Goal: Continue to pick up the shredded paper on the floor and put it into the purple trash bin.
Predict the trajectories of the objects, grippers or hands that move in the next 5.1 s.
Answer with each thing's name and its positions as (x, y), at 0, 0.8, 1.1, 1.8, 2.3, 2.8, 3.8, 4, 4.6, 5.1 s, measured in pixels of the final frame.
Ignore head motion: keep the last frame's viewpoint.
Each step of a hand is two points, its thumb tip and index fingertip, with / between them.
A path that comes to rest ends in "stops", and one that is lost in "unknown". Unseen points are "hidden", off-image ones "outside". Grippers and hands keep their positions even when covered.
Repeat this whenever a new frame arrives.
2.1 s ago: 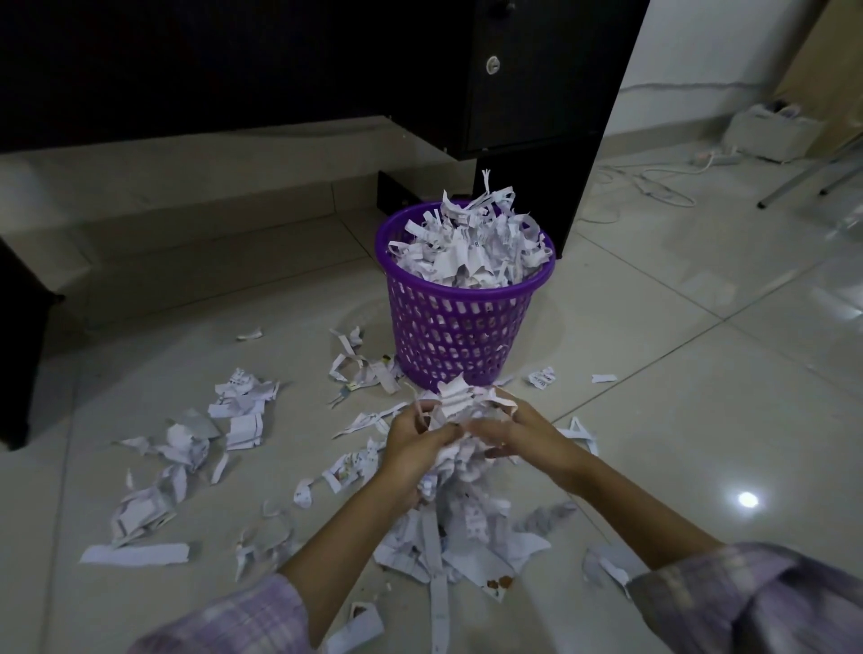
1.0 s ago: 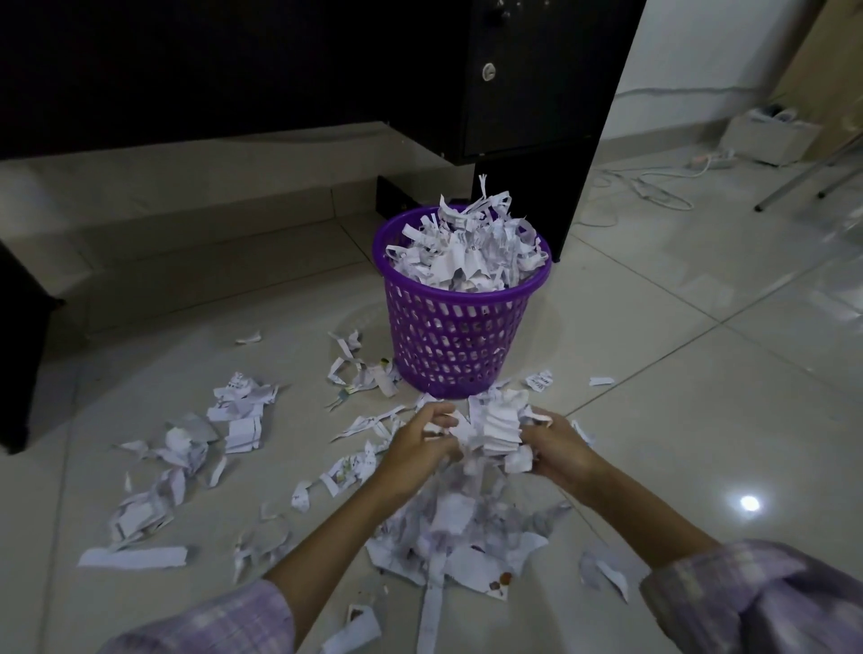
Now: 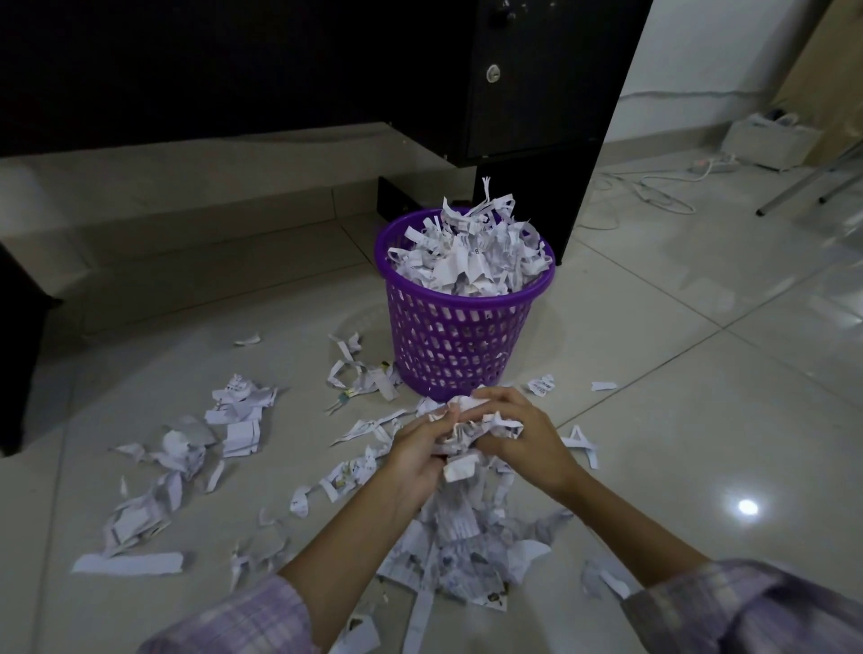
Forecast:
bunch of shredded white paper: (472, 434) (477, 376) (486, 290) (467, 277) (469, 284) hidden hidden hidden hidden hidden
left hand: (463, 415)/(470, 414) (464, 353)/(462, 362) (477, 268)/(457, 267) (469, 276)/(459, 287) (463, 287)/(448, 306) (463, 281)/(452, 276) (462, 279)/(460, 280) (461, 279)/(461, 280) (461, 279)/(457, 289) (459, 274)/(454, 269)
right hand: (474, 445)/(459, 418) (479, 381)/(468, 341) (499, 294)/(481, 258) (483, 275)/(464, 278) (487, 288)/(467, 290) (473, 298)/(474, 302) (465, 225)/(482, 190) (464, 243)/(483, 225) (471, 291)/(471, 259) (484, 296)/(465, 278)

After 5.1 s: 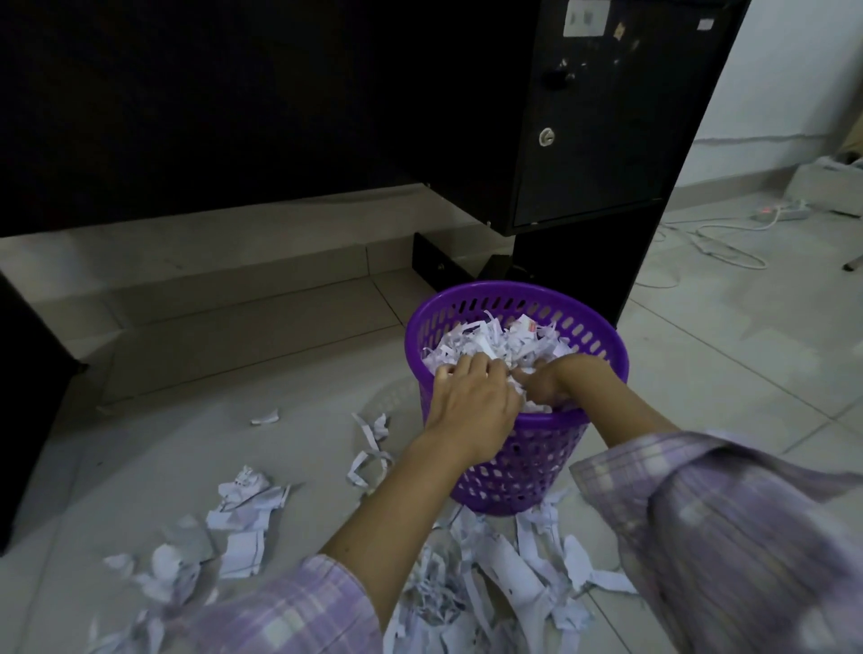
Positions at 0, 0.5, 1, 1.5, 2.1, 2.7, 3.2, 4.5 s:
bunch of white paper strips: (489, 583) (489, 583) (489, 583) (489, 583) (489, 583) (489, 583) (526, 596) (429, 645)
left hand: (508, 377)/(501, 364) (508, 380)/(497, 376) (504, 363)/(505, 358) (505, 556)/(499, 542) (585, 574)/(591, 533) (578, 594)/(576, 589) (504, 559)/(511, 550) (454, 595)/(451, 568)
right hand: (536, 391)/(511, 364) (537, 374)/(523, 344) (589, 362)/(578, 344) (657, 593)/(647, 573) (631, 615)/(588, 598) (654, 509)/(662, 500) (520, 564)/(520, 534) (439, 607)/(430, 585)

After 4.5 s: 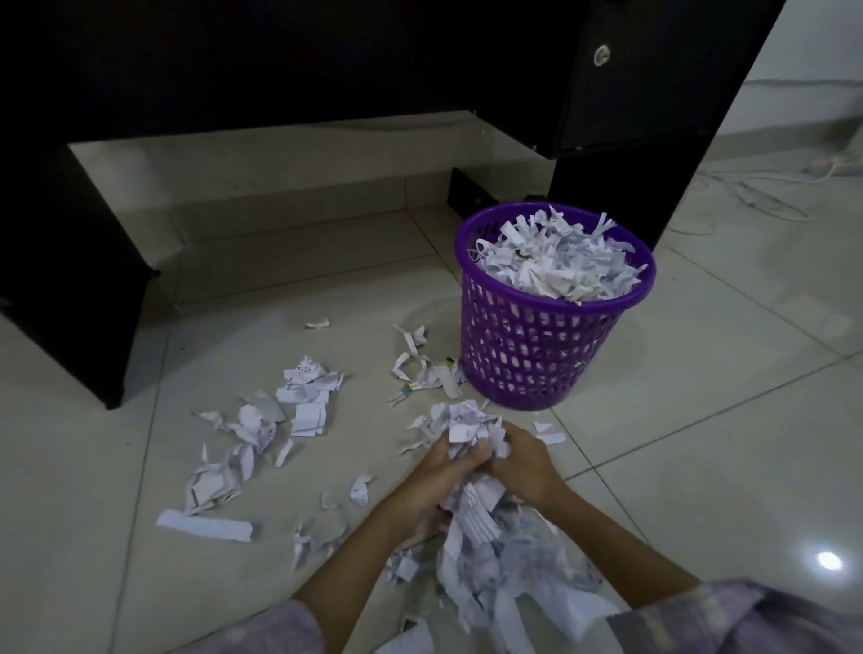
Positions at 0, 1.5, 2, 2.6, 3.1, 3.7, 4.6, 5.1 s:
bunch of white paper strips: (473, 456) (486, 446) (487, 419) (543, 205) (541, 232) (544, 249) (549, 263) (544, 260)
left hand: (490, 438)/(486, 424) (471, 463)/(477, 391) (459, 390)/(456, 359) (487, 240)/(486, 247) (508, 307)/(503, 261) (500, 315)/(499, 266) (512, 276)/(498, 292) (499, 277)/(498, 291)
right hand: (474, 454)/(467, 438) (475, 410)/(453, 422) (483, 417)/(480, 395) (551, 201)/(558, 189) (547, 227)/(552, 197) (520, 291)/(488, 287) (524, 256)/(526, 251) (572, 293)/(570, 290)

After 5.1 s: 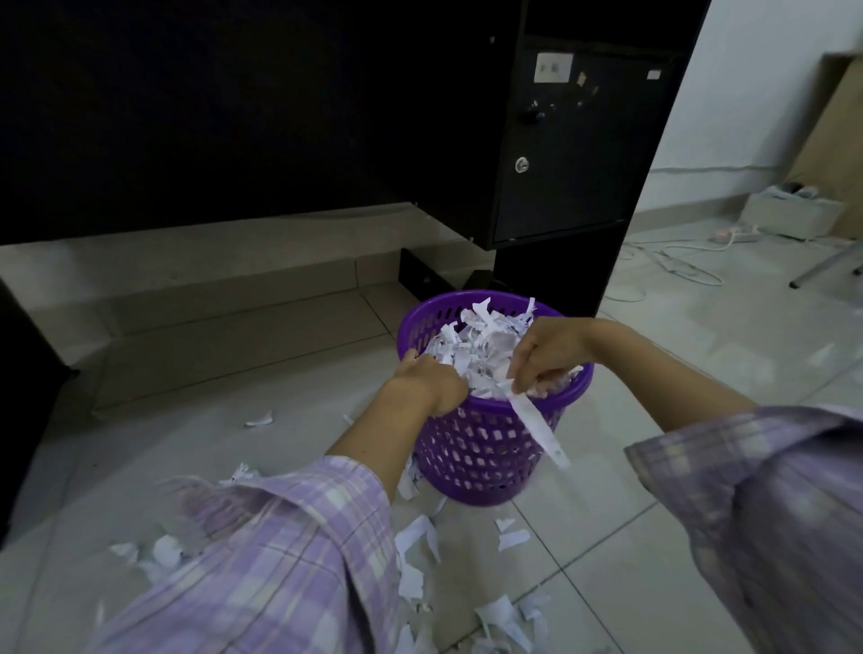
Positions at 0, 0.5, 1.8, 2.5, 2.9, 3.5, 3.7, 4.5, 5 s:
bunch of white paper strips: (485, 357) (473, 351) (478, 349) (504, 364) stops
white and yellow paper scraps: (359, 503) (359, 503) (359, 503) (359, 503) (359, 503) (348, 472) (352, 470) (372, 488) (367, 479)
left hand: (443, 374)/(444, 385) (450, 374)/(442, 398) (465, 361)/(455, 354) (384, 532)/(384, 517) (401, 556)/(396, 537) (360, 513)/(357, 488) (350, 521)/(350, 498) (397, 534)/(392, 492) (385, 527)/(382, 492)
right hand: (517, 389)/(515, 385) (493, 365)/(489, 372) (484, 381)/(479, 368) (491, 551)/(476, 535) (495, 556)/(489, 527) (389, 482)/(382, 445) (398, 494)/(389, 474) (414, 506)/(401, 462) (424, 492)/(419, 492)

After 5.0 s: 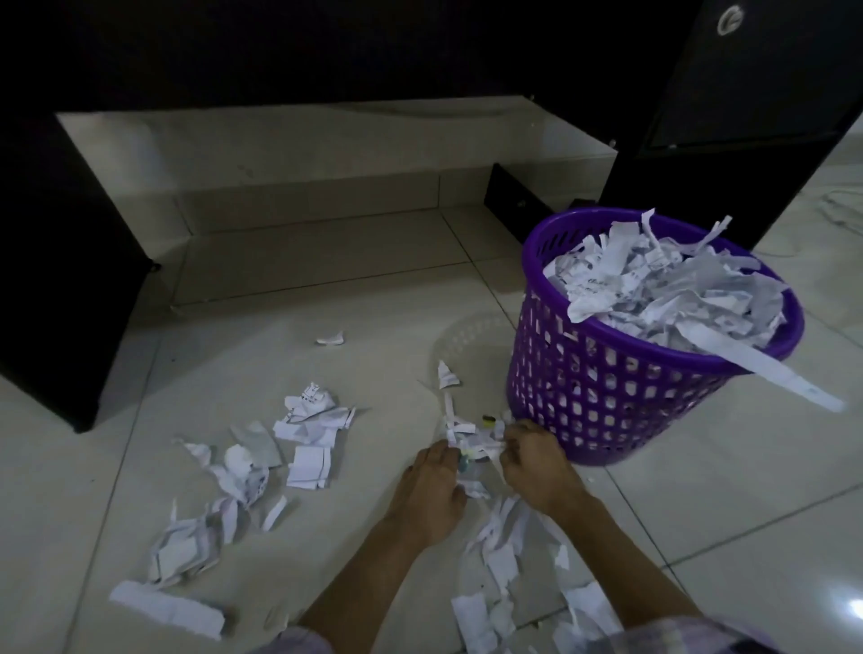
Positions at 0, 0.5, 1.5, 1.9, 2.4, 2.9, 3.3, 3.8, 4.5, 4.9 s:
purple trash bin: (638, 341) (638, 341) (638, 341) (638, 341) (665, 395) (657, 388) (652, 380) (647, 385) (647, 385) (639, 383)
white and yellow paper scraps: (479, 442) (484, 476) (497, 498) (552, 542) (560, 542) (554, 535) (554, 587) (539, 602) (545, 598) (545, 598)
left hand: (461, 477)/(459, 438) (455, 494)/(458, 480) (454, 501)/(453, 469) (470, 503)/(471, 467) (563, 480)/(554, 451) (578, 499)/(543, 443) (567, 478)/(558, 435) (535, 520)/(543, 497) (538, 464)/(534, 442) (548, 333)/(588, 351)
right hand: (508, 448)/(501, 446) (504, 468)/(501, 436) (528, 494)/(536, 469) (548, 515)/(563, 527) (567, 517)/(589, 508) (572, 529)/(563, 527) (556, 544)/(562, 554) (551, 576)/(535, 567) (652, 499)/(641, 512) (856, 398)/(782, 388)

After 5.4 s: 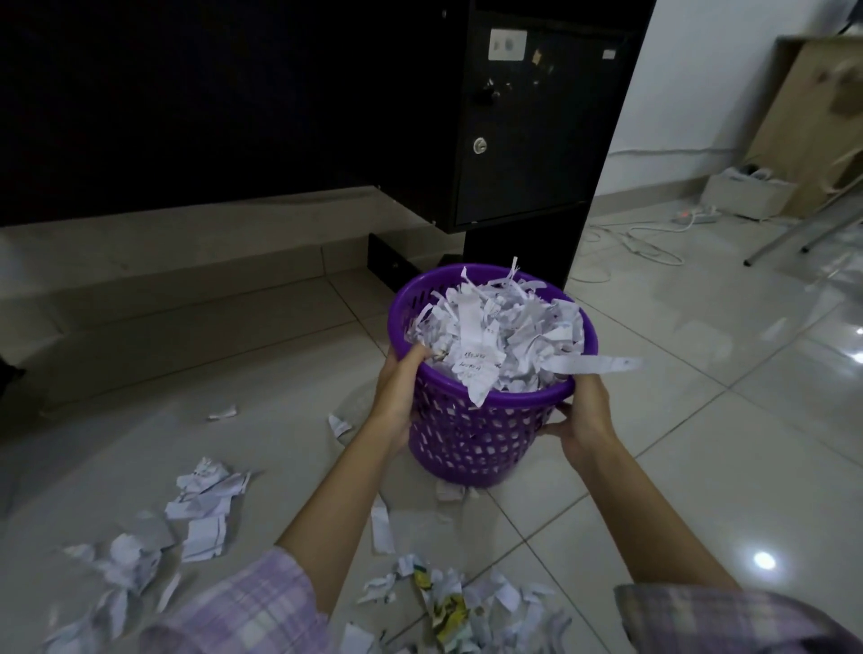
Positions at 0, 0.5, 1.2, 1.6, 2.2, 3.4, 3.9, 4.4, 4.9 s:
purple trash bin: (487, 382) (561, 411) (575, 406) stops
clump of torn white paper: (163, 539) (163, 539) (163, 539) (163, 539) (163, 539) (163, 539) (163, 539) (151, 559) (262, 539)
left hand: (432, 349)/(431, 342) (514, 368)/(512, 365) (476, 467)/(469, 453) (415, 484)/(406, 477) (314, 492)/(319, 476) (329, 457)/(334, 414) (346, 509)/(355, 488) (132, 541)/(92, 513) (246, 566)/(242, 528)
right hand: (565, 353)/(562, 348) (653, 382)/(658, 381) (541, 537)/(524, 531) (448, 501)/(449, 480) (338, 483)/(341, 479) (361, 479)/(359, 483) (388, 497)/(387, 498) (310, 568)/(306, 539) (320, 594)/(313, 569)

